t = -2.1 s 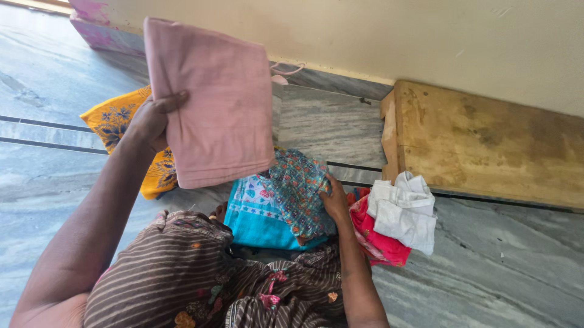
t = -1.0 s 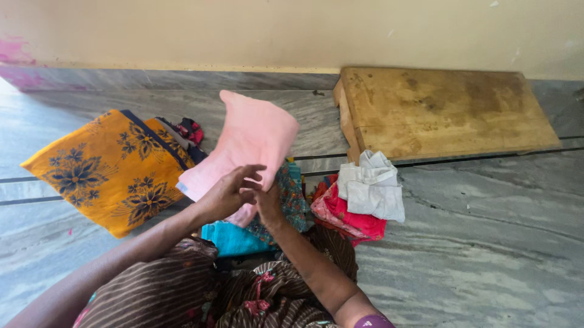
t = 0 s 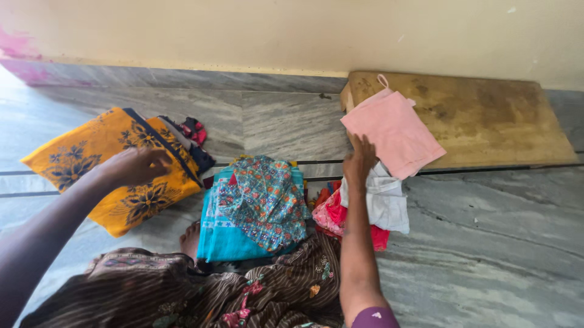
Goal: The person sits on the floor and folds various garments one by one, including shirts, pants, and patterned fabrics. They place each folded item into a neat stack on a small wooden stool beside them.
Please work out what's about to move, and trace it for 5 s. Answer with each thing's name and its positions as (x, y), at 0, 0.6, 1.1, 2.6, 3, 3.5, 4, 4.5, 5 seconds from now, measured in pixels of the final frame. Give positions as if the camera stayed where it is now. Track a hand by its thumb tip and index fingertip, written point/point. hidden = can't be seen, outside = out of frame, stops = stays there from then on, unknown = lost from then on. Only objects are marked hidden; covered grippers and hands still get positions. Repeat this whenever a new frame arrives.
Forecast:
small multicolored patterned garment: (266, 200) (255, 199) (253, 206) (283, 190) (269, 237) (266, 192) (278, 175) (263, 205) (264, 189)
left hand: (166, 171)/(167, 164) (250, 173)/(251, 163) (244, 179)/(231, 173) (240, 168)/(237, 159) (266, 208)/(266, 193) (251, 146)/(244, 135) (213, 180)/(240, 140) (257, 172)/(263, 164) (253, 234)/(263, 193)
right hand: (349, 154)/(354, 135) (243, 218)/(253, 190) (265, 195)/(266, 168) (323, 155)/(321, 153) (282, 206)/(279, 202) (277, 211)/(303, 164) (328, 193)/(326, 179) (286, 230)/(279, 221) (276, 242)/(274, 202)

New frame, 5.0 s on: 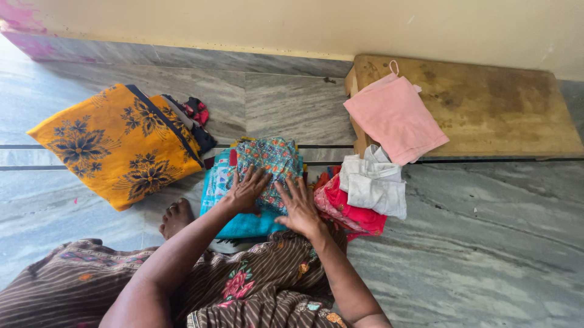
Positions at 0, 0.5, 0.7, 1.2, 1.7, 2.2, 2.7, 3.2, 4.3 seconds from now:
small multicolored patterned garment: (269, 170) (273, 168) (266, 172) (255, 167) (428, 89) (399, 117) stops
turquoise cloth with floral border: (224, 187) (224, 187) (224, 187) (224, 187) (224, 187) (253, 192) (253, 186) (252, 151) (267, 151)
left hand: (257, 214)/(269, 175) (264, 182)/(268, 173) (261, 172)/(257, 165) (236, 160)/(236, 155) (252, 162)/(255, 159) (237, 182)/(220, 158) (234, 183)/(218, 179) (251, 173)/(232, 139) (263, 142)/(265, 129)
right hand: (278, 223)/(279, 183) (289, 199)/(287, 181) (265, 198)/(257, 186) (276, 174)/(269, 163) (420, 110)/(439, 85) (340, 130)/(353, 113) (276, 185)/(291, 158) (265, 179)/(273, 150) (323, 137)/(320, 128)

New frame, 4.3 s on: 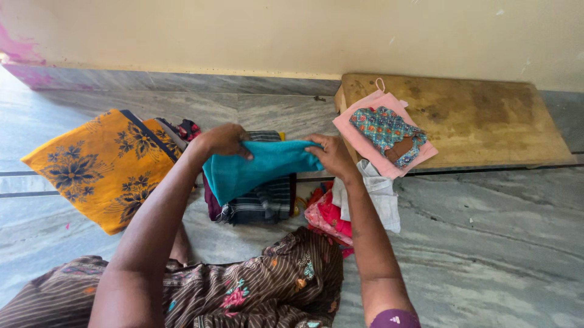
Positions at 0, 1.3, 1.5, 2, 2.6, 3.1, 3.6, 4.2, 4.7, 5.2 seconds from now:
turquoise cloth with floral border: (255, 166) (386, 125) stops
dark striped fringed towel: (263, 196) (255, 170) (253, 172) (255, 177) (244, 204) (237, 212) (263, 170) (416, 125) (383, 119) (376, 125)
maroon embroidered garment: (213, 202) (213, 202) (213, 202) (213, 202) (218, 164) (198, 184) (198, 184) (198, 184) (198, 184) (238, 188)
yellow embroidered garment: hidden (226, 130) (226, 130) (226, 130) (257, 149) (268, 152) stops
left hand: (249, 157)/(252, 145) (248, 197)/(246, 177) (238, 196)/(243, 179) (241, 190)/(241, 175) (221, 192)/(217, 177) (242, 181)/(255, 166) (251, 150)/(245, 131) (392, 89)/(396, 61) (233, 180)/(223, 163) (213, 200)/(185, 192)
right hand: (306, 150)/(303, 142) (277, 183)/(284, 169) (273, 186)/(285, 169) (275, 194)/(275, 184) (272, 171)/(281, 161) (256, 187)/(263, 164) (304, 201)/(305, 190) (464, 148)/(499, 140) (365, 145)/(378, 133) (252, 201)/(254, 185)

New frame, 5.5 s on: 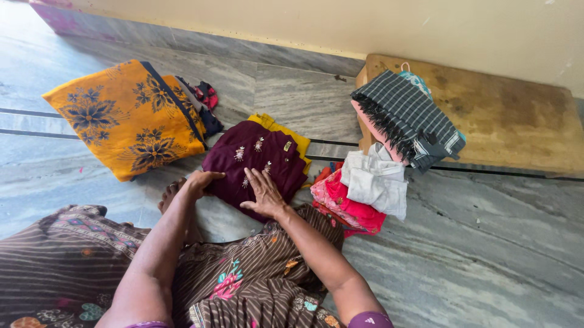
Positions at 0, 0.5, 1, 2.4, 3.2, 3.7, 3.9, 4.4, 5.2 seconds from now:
maroon embroidered garment: (254, 167) (270, 152) (421, 109) (397, 180) stops
yellow embroidered garment: (285, 133) (285, 133) (285, 133) (270, 162) (273, 152) (352, 126) (436, 121) (427, 136) (433, 135)
orange cloth with dark flowers: (128, 118) (128, 118) (128, 118) (128, 118) (128, 118) (128, 118) (128, 118) (128, 118) (139, 131)
left hand: (224, 174)/(218, 175) (264, 117)/(263, 130) (252, 140)/(254, 140) (237, 152)/(240, 149) (206, 133)/(240, 140) (330, 106)/(337, 95) (430, 84)/(422, 58) (216, 148)/(224, 127) (124, 145)/(117, 138)
right hand: (240, 205)/(246, 167) (272, 149)/(280, 132) (455, 123)/(462, 102) (272, 176)/(271, 160) (319, 161)/(314, 145) (409, 165)/(424, 139) (481, 177)/(501, 155) (408, 155)/(432, 139) (267, 182)/(263, 174)

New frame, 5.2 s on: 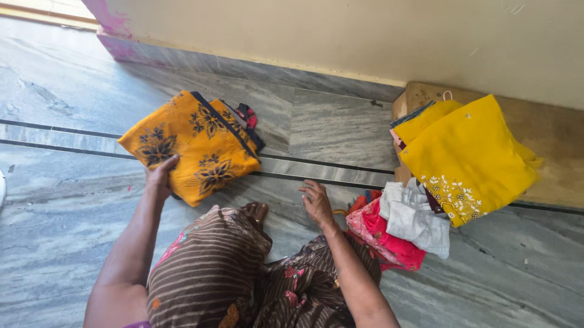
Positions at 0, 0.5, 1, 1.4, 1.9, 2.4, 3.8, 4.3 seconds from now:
orange cloth with dark flowers: (192, 146) (254, 156) (262, 152) (265, 138) (409, 110) (493, 157) (448, 168) (448, 168)
light grey folded pants: hidden hidden (254, 177) (254, 177) (254, 177) (254, 177) (242, 150) (306, 146)
left hand: (176, 158)/(170, 150) (254, 195)/(257, 194) (240, 146)/(244, 143) (228, 132)/(228, 126) (359, 120)/(357, 91) (428, 174)/(439, 143) (231, 153)/(223, 144) (254, 123)/(244, 115)
right hand: (303, 197)/(300, 190) (310, 190)/(309, 185) (261, 201)/(270, 165) (286, 162)/(287, 144) (431, 153)/(439, 131) (496, 182)/(541, 175) (264, 184)/(250, 166) (339, 150)/(332, 143)

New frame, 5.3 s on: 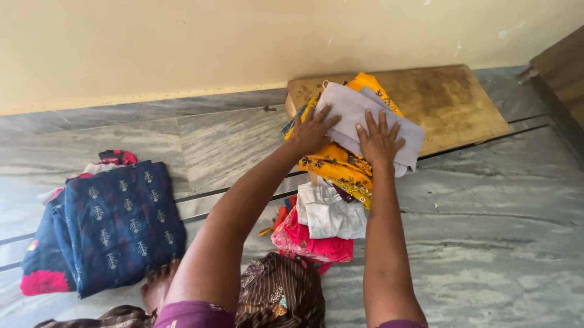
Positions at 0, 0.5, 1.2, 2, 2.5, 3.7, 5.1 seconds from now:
light grey folded pants: (372, 126) (369, 111) stops
navy cloth with white motifs: (123, 226) (123, 226) (117, 210) (152, 203) (252, 113) (346, 103) (334, 109)
dark garment with red flowers: (46, 260) (46, 260) (46, 260) (46, 260) (46, 260) (46, 260) (169, 151)
left hand: (332, 143)/(341, 116) (137, 200)/(140, 182) (135, 248)/(136, 228) (133, 196)/(92, 157) (224, 129)/(218, 115) (78, 238)/(34, 225) (147, 203)/(155, 202)
right hand: (358, 125)/(370, 109) (358, 113)/(370, 97) (169, 235)/(162, 228) (180, 182)/(179, 172) (293, 108)/(292, 92) (354, 103)/(366, 88) (233, 137)/(236, 116)

